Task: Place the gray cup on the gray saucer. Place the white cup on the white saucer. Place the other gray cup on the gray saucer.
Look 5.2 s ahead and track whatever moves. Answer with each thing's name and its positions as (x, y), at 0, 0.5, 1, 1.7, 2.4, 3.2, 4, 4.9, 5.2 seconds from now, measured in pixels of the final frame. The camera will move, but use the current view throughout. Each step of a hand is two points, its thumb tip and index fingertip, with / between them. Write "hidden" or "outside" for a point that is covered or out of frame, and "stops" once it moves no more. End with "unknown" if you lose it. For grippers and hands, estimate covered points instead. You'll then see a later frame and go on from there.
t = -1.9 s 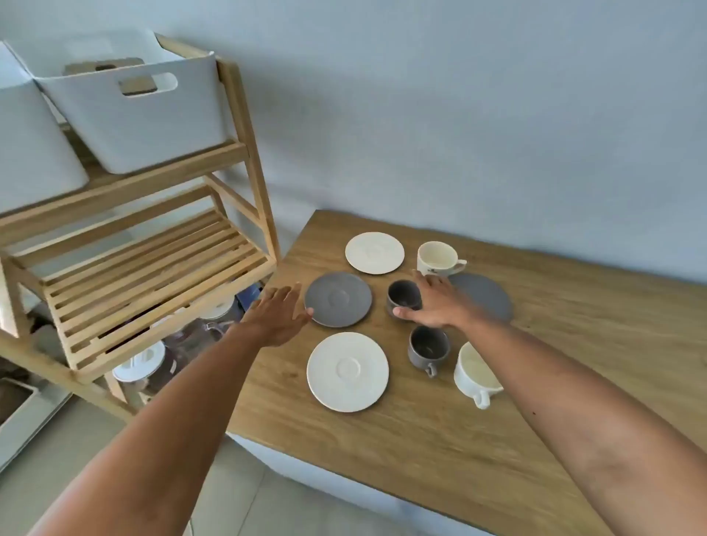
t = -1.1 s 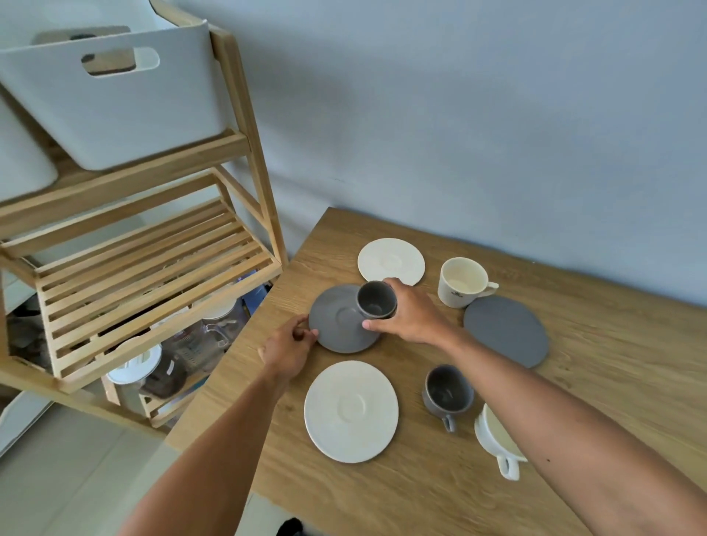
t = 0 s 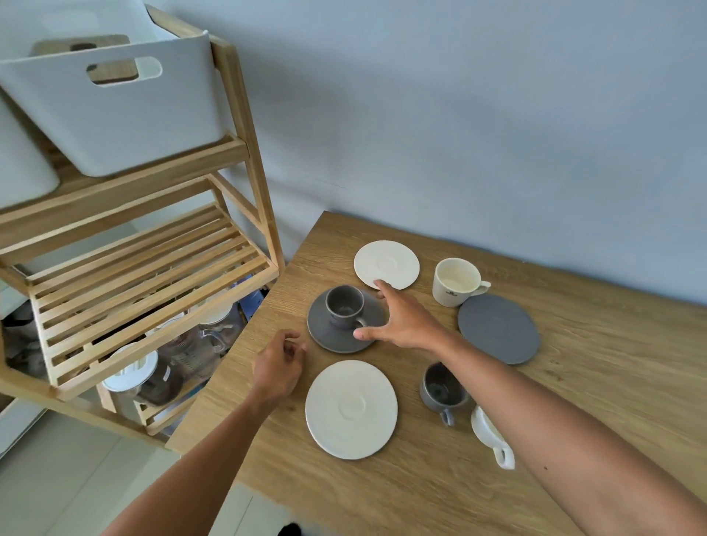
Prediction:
small gray cup: (443, 388) (443, 388) (443, 388) (443, 388) (443, 388) (443, 388) (449, 387) (525, 315) (520, 314)
large plain white cup: (488, 431) (488, 431) (507, 419) (463, 368) (355, 396) (348, 403) stops
left hand: (305, 345)/(299, 335) (316, 374)/(311, 362) (321, 391)/(320, 382) (322, 389)/(318, 382) (320, 389)/(316, 381) (324, 319)/(323, 309) (445, 318)/(444, 309) (467, 327)/(466, 313) (468, 326)/(464, 313)
right hand: (354, 336)/(374, 281) (464, 402)/(484, 333) (484, 448)/(515, 389) (442, 408)/(475, 339) (340, 439)/(364, 369) (398, 385)/(435, 321) (426, 404)/(455, 365) (504, 331)/(526, 303) (499, 330)/(519, 303)

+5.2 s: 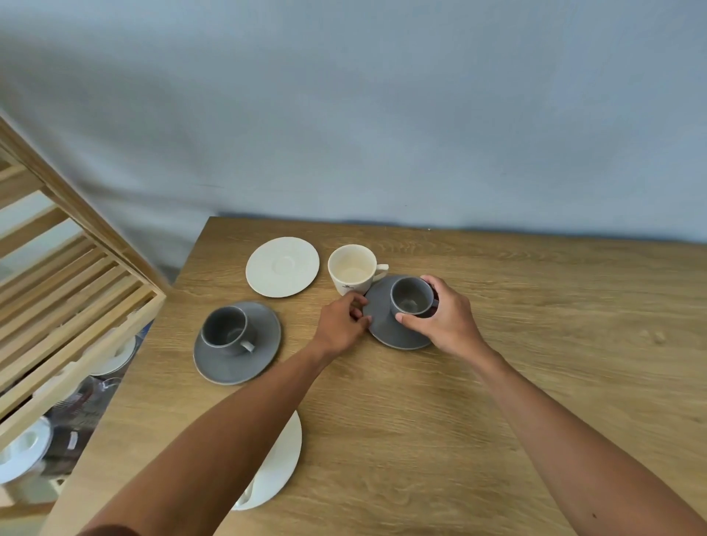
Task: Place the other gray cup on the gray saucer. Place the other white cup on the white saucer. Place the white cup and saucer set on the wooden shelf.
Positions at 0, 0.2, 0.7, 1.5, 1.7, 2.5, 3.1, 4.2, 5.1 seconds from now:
white cup with logo: (352, 269) (352, 269) (352, 269) (351, 268) (349, 267) (279, 248) (271, 247) (278, 247) (166, 257)
small white saucer: (282, 266) (282, 266) (282, 266) (282, 266) (282, 266) (282, 266) (282, 266) (280, 265) (184, 284)
left hand: (371, 317)/(366, 303) (371, 318)/(365, 304) (367, 323)/(362, 310) (256, 260)/(253, 249) (253, 273)/(251, 259) (251, 273)/(248, 261) (251, 274)/(248, 263) (253, 264)/(249, 245) (141, 297)/(134, 272)
right hand: (395, 318)/(414, 282) (392, 319)/(409, 281) (386, 314)/(414, 262) (342, 295)/(347, 257) (338, 290)/(341, 252) (269, 270)/(274, 232) (253, 252)/(287, 218) (307, 266)/(315, 240) (221, 275)/(220, 239)

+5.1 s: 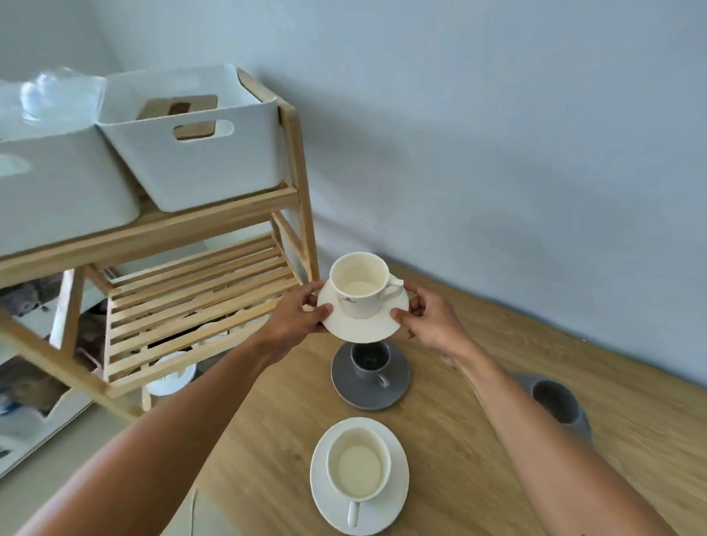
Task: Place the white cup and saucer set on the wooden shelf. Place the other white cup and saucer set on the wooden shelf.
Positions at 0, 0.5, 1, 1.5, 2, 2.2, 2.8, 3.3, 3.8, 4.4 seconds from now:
white cup with logo: (360, 284) (240, 308) (212, 293) (223, 269) (230, 254) stops
small white saucer: (362, 309) (253, 327) (223, 308) (232, 284) (237, 266) stops
left hand: (332, 308)/(331, 286) (222, 332)/(221, 312) (196, 315)/(197, 298) (212, 284)/(209, 276) (217, 270)/(212, 264) (216, 270)/(214, 263) (207, 278)/(203, 265) (206, 302)/(202, 284) (269, 368)/(268, 339) (306, 466)/(310, 432)
right hand: (393, 313)/(399, 283) (286, 322)/(286, 292) (246, 304)/(251, 283) (250, 280)/(251, 266) (252, 264)/(256, 254) (256, 261)/(257, 251) (262, 269)/(271, 253) (275, 288)/(284, 268) (361, 346)/(368, 309) (408, 481)/(415, 442)

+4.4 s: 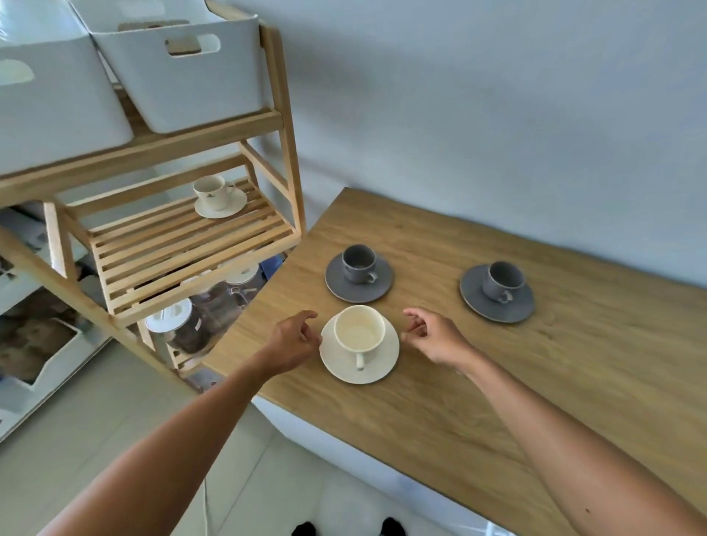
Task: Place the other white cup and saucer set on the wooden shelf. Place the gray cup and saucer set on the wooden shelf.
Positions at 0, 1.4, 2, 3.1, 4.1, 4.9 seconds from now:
large plain white cup: (360, 332) (294, 299) (191, 244) (145, 221) (135, 217) (135, 217)
large white saucer: (359, 347) (301, 320) (204, 266) (154, 235) (144, 227) (144, 227)
left hand: (317, 339)/(317, 318) (277, 332)/(267, 304) (178, 271)/(169, 250) (137, 246)/(135, 238) (120, 247)/(101, 243) (241, 220)/(225, 200)
right hand: (400, 336)/(403, 313) (323, 316)/(319, 292) (221, 255)/(219, 237) (175, 230)/(167, 223) (172, 237)/(178, 221) (291, 208)/(298, 190)

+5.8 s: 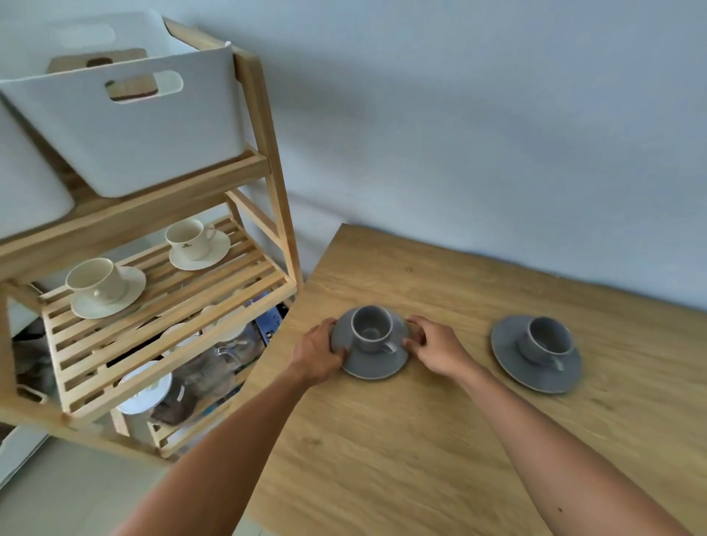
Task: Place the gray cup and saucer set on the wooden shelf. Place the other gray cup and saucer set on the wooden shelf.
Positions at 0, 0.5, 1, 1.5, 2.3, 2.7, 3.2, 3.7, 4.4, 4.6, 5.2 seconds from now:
small gray cup: (372, 329) (365, 320) (307, 306) (230, 292) (224, 270) stops
gray saucer: (371, 345) (363, 336) (309, 322) (236, 307) (230, 284) stops
left hand: (352, 350)/(340, 326) (342, 336)/(334, 312) (288, 326)/(278, 303) (211, 316)/(204, 296) (209, 288)/(205, 273) (210, 289)/(202, 274) (204, 298)/(193, 284) (247, 301)/(236, 276) (483, 320)/(473, 287) (511, 332)/(503, 299) (519, 360)/(506, 324)
right hand: (401, 340)/(407, 317) (391, 335)/(396, 309) (338, 317)/(341, 291) (265, 299)/(266, 275) (251, 273)/(252, 257) (248, 272)/(252, 258) (254, 279)/(263, 264) (312, 290)/(316, 270) (570, 324)/(566, 297) (613, 349)/(610, 320) (565, 370)/(573, 344)

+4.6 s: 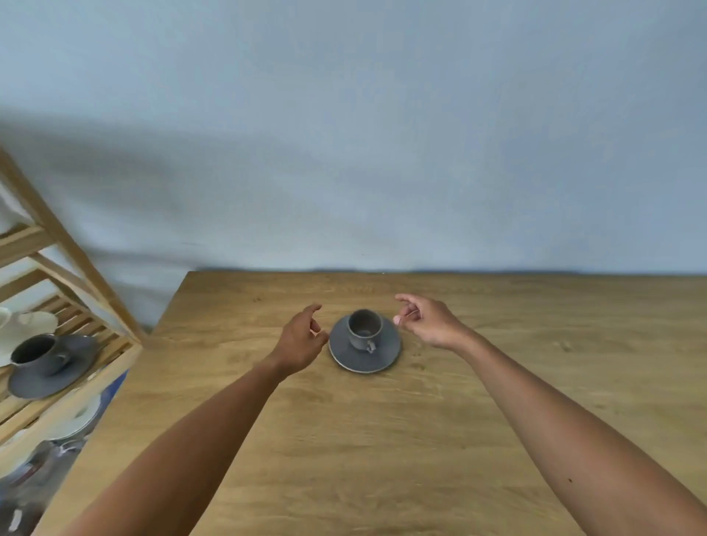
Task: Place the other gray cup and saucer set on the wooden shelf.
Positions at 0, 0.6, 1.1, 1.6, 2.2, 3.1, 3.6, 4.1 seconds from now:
small gray cup: (365, 329) (365, 329) (331, 315) (187, 324) outside outside outside outside
gray saucer: (365, 343) (366, 343) (333, 330) (191, 340) outside outside outside outside
left hand: (328, 330)/(320, 304) (350, 352)/(339, 324) (312, 341)/(305, 314) (166, 357)/(151, 331) outside outside outside outside
right hand: (394, 320)/(395, 299) (385, 348)/(390, 325) (354, 335)/(359, 308) (217, 339)/(224, 305) outside outside outside outside

